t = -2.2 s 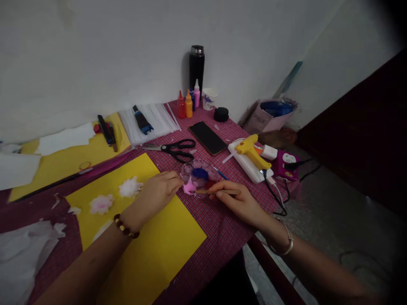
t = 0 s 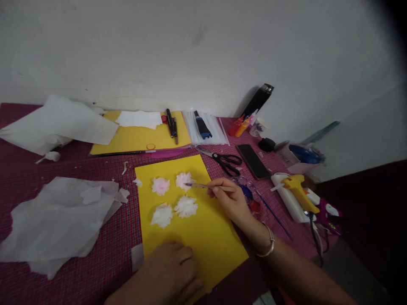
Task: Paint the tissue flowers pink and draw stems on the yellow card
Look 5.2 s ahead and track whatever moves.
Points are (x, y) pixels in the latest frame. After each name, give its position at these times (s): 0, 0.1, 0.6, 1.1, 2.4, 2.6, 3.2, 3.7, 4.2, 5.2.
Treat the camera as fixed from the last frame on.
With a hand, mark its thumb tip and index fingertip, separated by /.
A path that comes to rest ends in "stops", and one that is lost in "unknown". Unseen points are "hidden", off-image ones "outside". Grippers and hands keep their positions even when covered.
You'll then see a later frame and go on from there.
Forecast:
wooden-handled paintbrush: (210, 186) (211, 187) (249, 186) (275, 209) (266, 210) (269, 209) (220, 186) (209, 183) (216, 177) (211, 187)
left hand: (203, 280)/(192, 283) (202, 279)/(192, 282) (201, 274)/(190, 286) (225, 189)/(220, 194) (227, 188)/(222, 193) (227, 180)/(218, 189) (212, 290)/(199, 292) (205, 289)/(201, 290) (205, 290)/(201, 294) (204, 288)/(195, 290)
right hand: (213, 188)/(209, 188) (213, 188)/(209, 188) (249, 188)/(245, 185) (280, 211)/(270, 207) (271, 208)/(259, 207) (276, 208)/(264, 206) (223, 187)/(215, 187) (213, 182)/(208, 183) (218, 178)/(212, 178) (217, 193)/(208, 190)

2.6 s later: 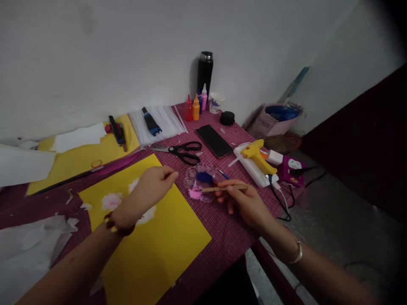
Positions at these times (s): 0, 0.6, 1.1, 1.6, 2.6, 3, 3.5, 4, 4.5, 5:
wooden-handled paintbrush: (221, 189) (161, 185) (153, 185) (161, 176) (155, 188) (212, 169) (222, 192) (220, 195) (193, 200) (164, 206)
left hand: (176, 174)/(170, 185) (178, 281)/(168, 287) (184, 279)/(183, 279) (183, 280)/(183, 283) (182, 278)/(175, 282) (165, 276)/(164, 280) (188, 178)/(184, 183) (190, 178)/(185, 185) (133, 233)/(125, 256) (161, 278)/(155, 286)
right hand: (225, 186)/(219, 187) (160, 186)/(158, 187) (153, 183)/(154, 184) (160, 177)/(159, 177) (162, 192)/(152, 193) (215, 170)/(212, 168) (224, 192)/(222, 192) (224, 194)/(221, 195) (198, 200)/(198, 199) (166, 205)/(168, 204)

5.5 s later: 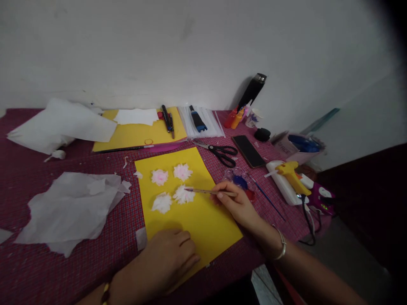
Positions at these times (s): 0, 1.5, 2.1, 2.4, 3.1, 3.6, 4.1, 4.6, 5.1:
wooden-handled paintbrush: (211, 191) (193, 202) (267, 202) (262, 199) (269, 195) (194, 197) (190, 193) (187, 199) (191, 201)
left hand: (196, 253)/(188, 262) (192, 251)/(187, 263) (211, 208)/(206, 210) (228, 177)/(229, 174) (228, 179)/(228, 183) (196, 266)/(189, 267) (195, 265)/(188, 266) stops
right hand: (217, 193)/(215, 193) (199, 205)/(195, 204) (275, 203)/(269, 202) (266, 200)/(261, 201) (270, 195)/(268, 195) (197, 197)/(196, 196) (194, 194)/(194, 194) (190, 198)/(190, 199) (194, 199)/(193, 199)

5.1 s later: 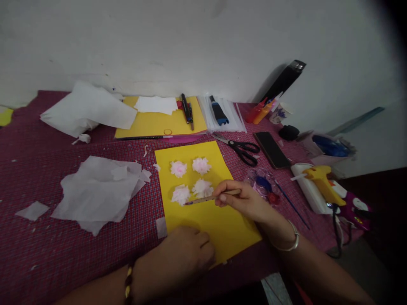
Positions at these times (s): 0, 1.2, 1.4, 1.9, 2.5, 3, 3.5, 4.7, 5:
wooden-handled paintbrush: (212, 197) (300, 204) (291, 206) (273, 196) (248, 181) (214, 191) (212, 188) (228, 182) (308, 187)
left hand: (210, 256)/(205, 260) (234, 198)/(230, 202) (243, 186)/(246, 185) (249, 188)/(246, 191) (219, 260)/(202, 248) (210, 243)/(199, 245) (209, 243)/(200, 246) (206, 238)/(199, 245) (201, 233)/(195, 241)
right hand: (218, 196)/(214, 196) (300, 205)/(289, 203) (295, 209)/(283, 205) unknown

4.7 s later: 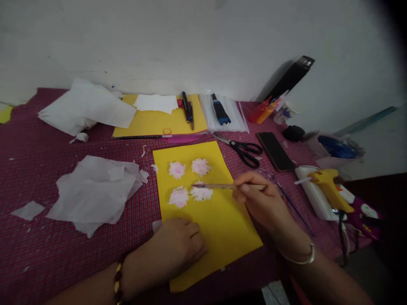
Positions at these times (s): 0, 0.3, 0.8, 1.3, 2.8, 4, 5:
wooden-handled paintbrush: (229, 186) (317, 194) (294, 208) (236, 203) (303, 207) (296, 206) (231, 186)
left hand: (206, 243)/(197, 250) (200, 238)/(194, 246) (204, 239)/(197, 248) (200, 241)/(194, 249) (218, 220)/(210, 227) (236, 208)/(242, 199) (192, 248)/(193, 262)
right hand: (241, 186)/(238, 186) (337, 202)/(325, 196) (303, 211)/(292, 208) (243, 204)/(237, 204) (310, 209)/(301, 206) (301, 209)/(294, 205) (233, 191)/(230, 190)

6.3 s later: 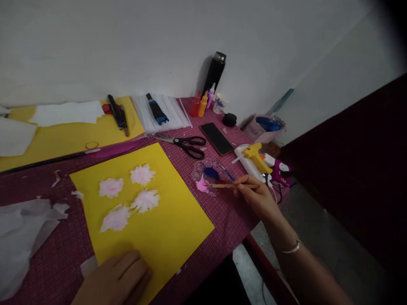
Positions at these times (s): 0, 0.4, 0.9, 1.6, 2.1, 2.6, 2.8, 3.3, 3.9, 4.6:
wooden-handled paintbrush: (231, 186) (227, 185) (210, 190) (166, 200) (182, 190) (234, 190) (229, 187) (227, 185) (183, 194) (179, 187)
left hand: (141, 270)/(146, 274) (147, 265)/(144, 277) (145, 267)/(141, 283) (144, 264)/(142, 280) (145, 264)/(142, 279) (137, 271)/(143, 270) (137, 270)/(142, 272) (143, 264)/(141, 279) stops
right hand: (236, 184)/(234, 185) (230, 183)/(229, 184) (216, 187)/(215, 187) (173, 198)/(173, 199) (186, 190)/(187, 190) (237, 188)/(235, 189) (234, 186)/(232, 187) (230, 184)/(230, 184) (185, 193)/(187, 194) (184, 186)/(183, 188)

